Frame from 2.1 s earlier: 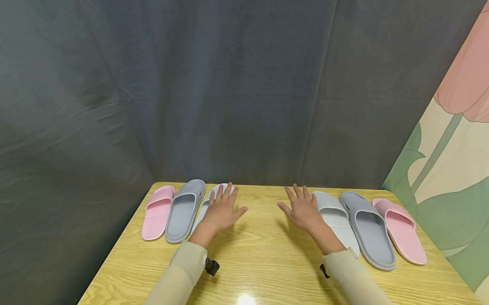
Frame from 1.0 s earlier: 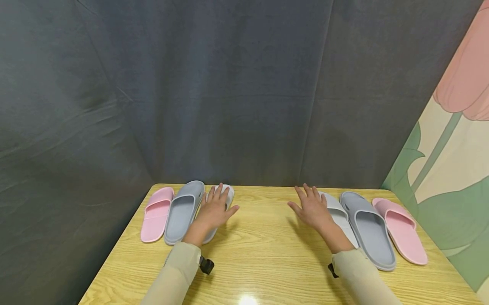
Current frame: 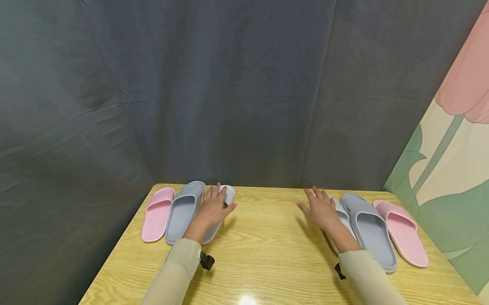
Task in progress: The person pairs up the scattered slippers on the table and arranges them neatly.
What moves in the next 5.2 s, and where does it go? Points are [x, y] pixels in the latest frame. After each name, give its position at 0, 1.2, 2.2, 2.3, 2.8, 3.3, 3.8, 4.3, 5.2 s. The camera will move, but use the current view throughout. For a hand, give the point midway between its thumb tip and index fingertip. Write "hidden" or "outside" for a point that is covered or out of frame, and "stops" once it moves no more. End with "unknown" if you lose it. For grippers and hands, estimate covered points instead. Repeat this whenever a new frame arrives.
right hand: [307, 196] [316, 198] [321, 202] [321, 202] [321, 202] [321, 202] [319, 203] stops

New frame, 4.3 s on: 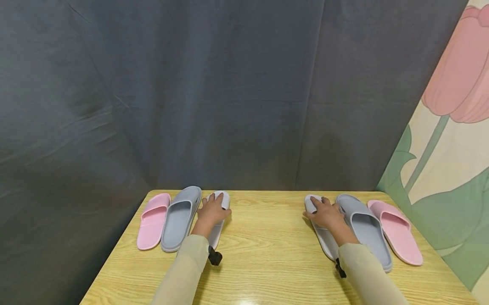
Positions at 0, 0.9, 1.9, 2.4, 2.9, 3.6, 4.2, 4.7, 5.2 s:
white slide slipper: [215, 219] [219, 219] [225, 219] [229, 218] [232, 218] [237, 218] [241, 219] [243, 219] [246, 219]
white slide slipper: [326, 226] [323, 224] [317, 221] [314, 219] [310, 218] [305, 216] [302, 217] [299, 217] [297, 218]
left hand: [232, 201] [235, 200] [240, 198] [243, 197] [247, 196] [251, 197] [255, 197] [257, 198] [260, 198]
right hand: [314, 205] [313, 201] [309, 198] [306, 197] [303, 195] [298, 194] [295, 194] [293, 195] [291, 196]

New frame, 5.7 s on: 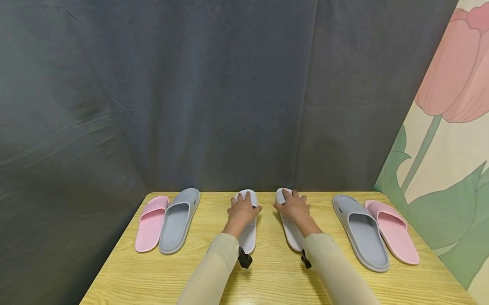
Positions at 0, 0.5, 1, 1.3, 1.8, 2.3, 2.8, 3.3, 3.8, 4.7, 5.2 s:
left hand: [260, 199] [263, 197] [264, 198] [265, 197] [262, 199] [263, 199] [263, 198] [261, 196] [256, 195] [234, 199] [227, 199]

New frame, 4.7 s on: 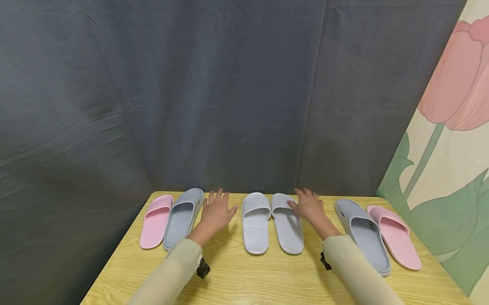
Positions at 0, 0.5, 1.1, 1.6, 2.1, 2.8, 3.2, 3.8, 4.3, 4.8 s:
left hand: [238, 200] [231, 200] [220, 199] [210, 200] [205, 200] [202, 199] [200, 200] stops
right hand: [298, 195] [306, 195] [316, 198] [327, 200] [337, 204] [347, 208] [352, 212] stops

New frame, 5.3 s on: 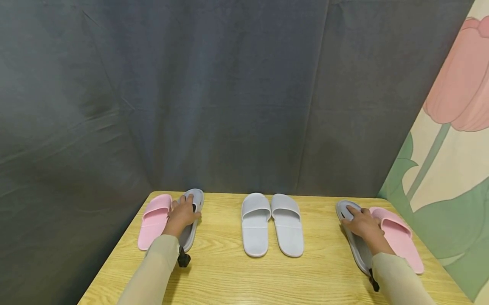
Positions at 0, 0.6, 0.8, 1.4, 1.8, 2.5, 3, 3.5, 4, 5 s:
gray closed-toe slipper: [186, 220] [187, 220] [189, 220] [193, 218] [196, 218] [198, 218] [199, 217] [201, 217] [203, 217] [205, 217]
gray closed-toe slipper: [360, 237] [357, 235] [353, 232] [346, 226] [339, 222] [331, 219] [327, 218] [322, 217] [319, 217] [313, 216]
left hand: [201, 204] [201, 202] [202, 202] [206, 199] [210, 198] [211, 197] [213, 196] [216, 196] stops
right hand: [351, 212] [349, 210] [347, 208] [340, 202] [333, 198] [326, 195] [322, 194] [317, 193] [314, 192] [308, 190]

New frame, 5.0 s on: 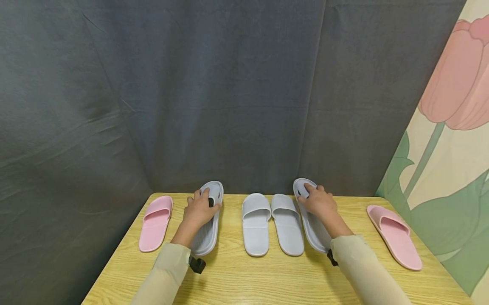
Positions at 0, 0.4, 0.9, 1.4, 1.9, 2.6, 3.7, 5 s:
gray closed-toe slipper: [313, 215] [307, 215] [300, 214] [294, 214] [288, 213] [276, 213] [260, 213] [244, 217]
right hand: [308, 190] [303, 189] [296, 189] unknown

